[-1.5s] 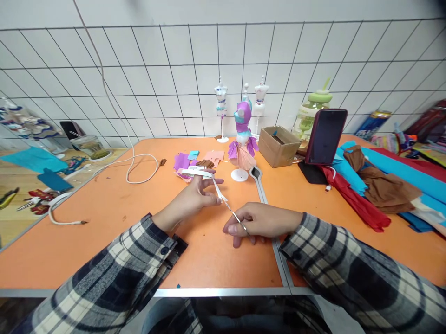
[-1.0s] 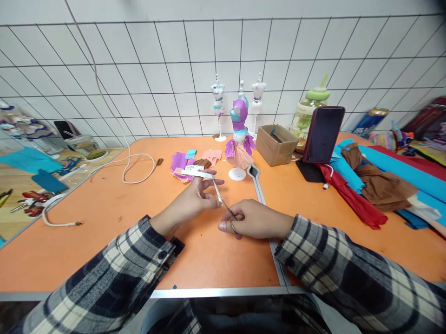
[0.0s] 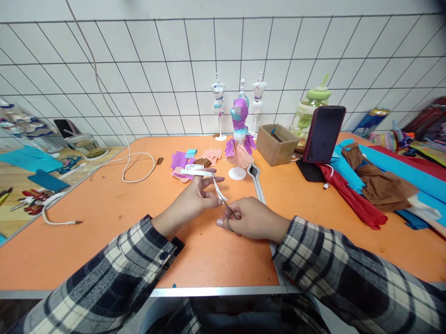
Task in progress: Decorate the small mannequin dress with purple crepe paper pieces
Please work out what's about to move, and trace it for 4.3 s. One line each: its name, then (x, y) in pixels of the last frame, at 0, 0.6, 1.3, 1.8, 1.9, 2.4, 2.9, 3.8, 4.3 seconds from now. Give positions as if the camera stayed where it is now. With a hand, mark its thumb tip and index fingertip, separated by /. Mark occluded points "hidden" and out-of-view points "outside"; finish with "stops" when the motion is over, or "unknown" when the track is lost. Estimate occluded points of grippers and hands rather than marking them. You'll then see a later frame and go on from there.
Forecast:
white tape strip: (210, 174) (212, 177) (208, 176) (198, 176) (200, 177) (191, 167) (199, 169) (217, 177) (217, 180)
small metal scissors: (229, 212) (232, 212) (235, 207) (232, 208) (233, 208) (228, 223) (231, 211) (242, 184) (242, 185)
left hand: (226, 200)/(217, 173) (225, 202)/(217, 174) (220, 199)/(218, 173) (223, 184)/(216, 172) (222, 184)/(215, 171) (206, 170)/(202, 171) (215, 181)/(208, 169) (229, 203)/(225, 175) (230, 205)/(227, 180)
right hand: (216, 225)/(229, 226) (219, 227)/(227, 224) (223, 220)/(223, 213) (218, 223)/(230, 223) (218, 221)/(229, 226) (213, 227)/(223, 247) (217, 221)/(217, 233) (227, 197)/(240, 191) (230, 196)/(240, 192)

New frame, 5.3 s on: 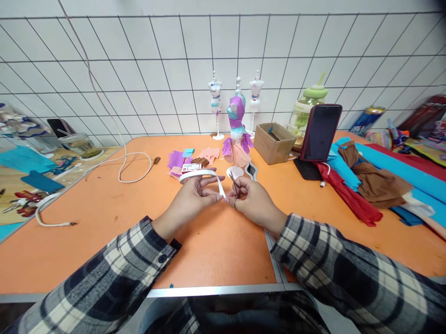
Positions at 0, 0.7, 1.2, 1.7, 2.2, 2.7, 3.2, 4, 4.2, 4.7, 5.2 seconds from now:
white tape strip: (209, 173) (196, 167) (202, 171) (202, 171) (203, 171) (203, 172) (203, 172) (207, 173) (205, 175) (205, 182) (205, 181)
small metal scissors: (235, 188) (232, 198) (229, 207) (229, 206) (229, 205) (227, 203) (227, 204) (230, 208) (231, 208) (227, 212) (230, 215)
left hand: (226, 197)/(218, 174) (217, 187)/(210, 166) (224, 196)/(215, 172) (225, 197)/(218, 169) (226, 196)/(219, 172) (225, 198)/(217, 168) (225, 199)/(216, 173) (225, 198)/(217, 164) (220, 183)/(215, 171) (217, 182)/(213, 186) (214, 179)/(208, 189)
right hand: (225, 199)/(237, 194) (219, 207)/(221, 217) (216, 224)/(225, 221) (216, 220)/(226, 219) (217, 218)/(226, 217) (213, 217)/(229, 221) (215, 217)/(230, 222) (211, 214)/(227, 224) (213, 213)/(225, 219) (212, 220)/(225, 234) (209, 215)/(225, 238)

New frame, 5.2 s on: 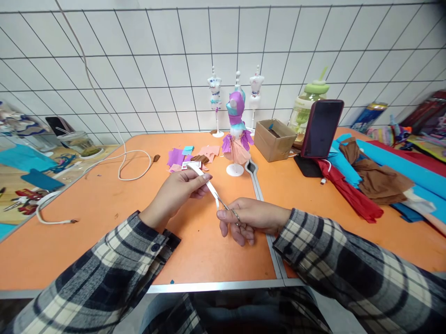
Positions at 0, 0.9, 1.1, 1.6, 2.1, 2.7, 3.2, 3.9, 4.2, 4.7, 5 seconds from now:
white tape strip: (204, 178) (205, 178) (189, 167) (208, 182) (214, 178) (206, 172) (208, 172) (212, 173) stops
small metal scissors: (230, 212) (228, 212) (227, 220) (234, 194) (234, 193) (241, 193) (228, 209) stops
left hand: (214, 176)/(207, 186) (207, 168)/(206, 174) (190, 160)/(193, 165) (215, 180)/(215, 182) (224, 202)/(222, 183) (218, 194)/(212, 176) (221, 197)/(215, 173) (224, 199)/(218, 175) stops
right hand: (208, 212)/(225, 235) (208, 216)/(216, 235) (209, 230)/(220, 244) (215, 206)/(220, 203) (216, 204)/(222, 201) (218, 200)/(221, 202) (217, 225)/(226, 228) (216, 220)/(227, 224) (216, 218)/(227, 223) (215, 218)/(227, 227) (215, 219)/(231, 221)

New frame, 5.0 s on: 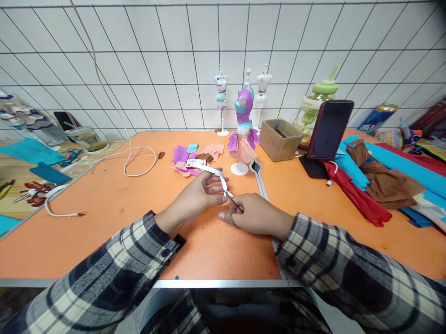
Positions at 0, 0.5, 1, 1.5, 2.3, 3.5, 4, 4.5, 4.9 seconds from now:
white tape strip: (218, 173) (213, 175) (212, 172) (212, 172) (222, 173) (206, 164) (210, 166) (213, 167) (215, 168)
small metal scissors: (233, 205) (234, 204) (236, 209) (256, 172) (242, 187) (251, 179) (235, 212) (232, 205) (233, 204)
left hand: (229, 198)/(224, 172) (222, 174)/(221, 171) (220, 171)/(219, 170) (212, 166)/(212, 168) (232, 194)/(227, 171) (223, 187)/(212, 163) (227, 193)/(216, 166) (229, 196)/(220, 169) (231, 195)/(221, 168)
right hand: (219, 217)/(236, 219) (221, 218)/(237, 221) (218, 206)/(222, 230) (243, 178)/(247, 186) (230, 199)/(238, 191) (232, 189)/(235, 189) (220, 221)/(233, 227) (220, 220)/(234, 219) (219, 217)/(234, 216)

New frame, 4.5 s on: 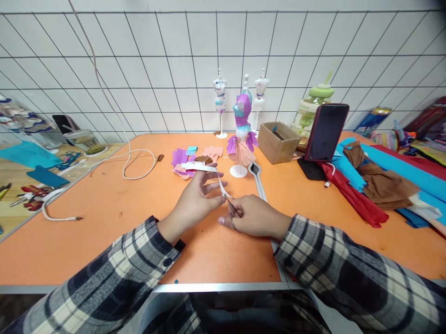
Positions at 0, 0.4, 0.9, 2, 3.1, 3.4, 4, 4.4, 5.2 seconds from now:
white tape strip: (213, 170) (214, 170) (215, 169) (210, 175) (218, 182) (221, 178) (216, 176) (208, 170) (215, 172)
small metal scissors: (232, 208) (232, 206) (231, 206) (234, 208) (242, 188) (241, 187) (239, 186) (239, 207) (231, 207)
left hand: (228, 198)/(220, 172) (231, 197)/(221, 171) (230, 197)/(221, 166) (213, 169)/(215, 170) (222, 180)/(221, 177) (233, 200)/(224, 176) (228, 198)/(221, 175) (225, 191)/(213, 166) (231, 201)/(222, 166)
right hand: (219, 223)/(234, 222) (219, 219)/(234, 218) (219, 217)/(234, 218) (214, 215)/(229, 228) (229, 200)/(237, 194) (228, 199)/(237, 196) (231, 195)/(234, 193) (225, 217)/(235, 220) (221, 222)/(236, 220)

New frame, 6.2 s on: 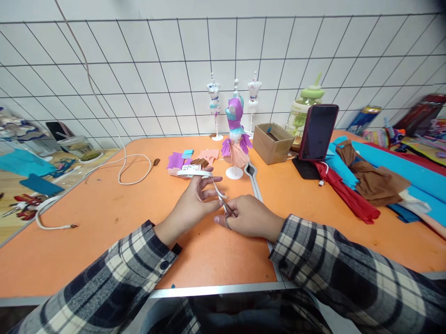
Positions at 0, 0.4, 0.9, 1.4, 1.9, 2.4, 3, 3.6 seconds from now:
white tape strip: (208, 174) (208, 175) (209, 176) (201, 177) (201, 177) (192, 170) (213, 177) (214, 178)
small metal scissors: (227, 209) (226, 208) (229, 201) (231, 213) (230, 215) (242, 198) (234, 187) (235, 187)
left hand: (225, 201)/(215, 172) (226, 201)/(215, 171) (220, 191)/(217, 172) (208, 173)/(212, 176) (205, 171)/(209, 171) (182, 162)/(191, 163) (224, 197)/(221, 174) (229, 207)/(224, 181)
right hand: (216, 221)/(232, 222) (217, 220)/(232, 225) (219, 214)/(231, 213) (210, 215)/(224, 235) (210, 216)/(220, 236) (235, 210)/(245, 216) (227, 203)/(221, 194) (233, 193)/(232, 191)

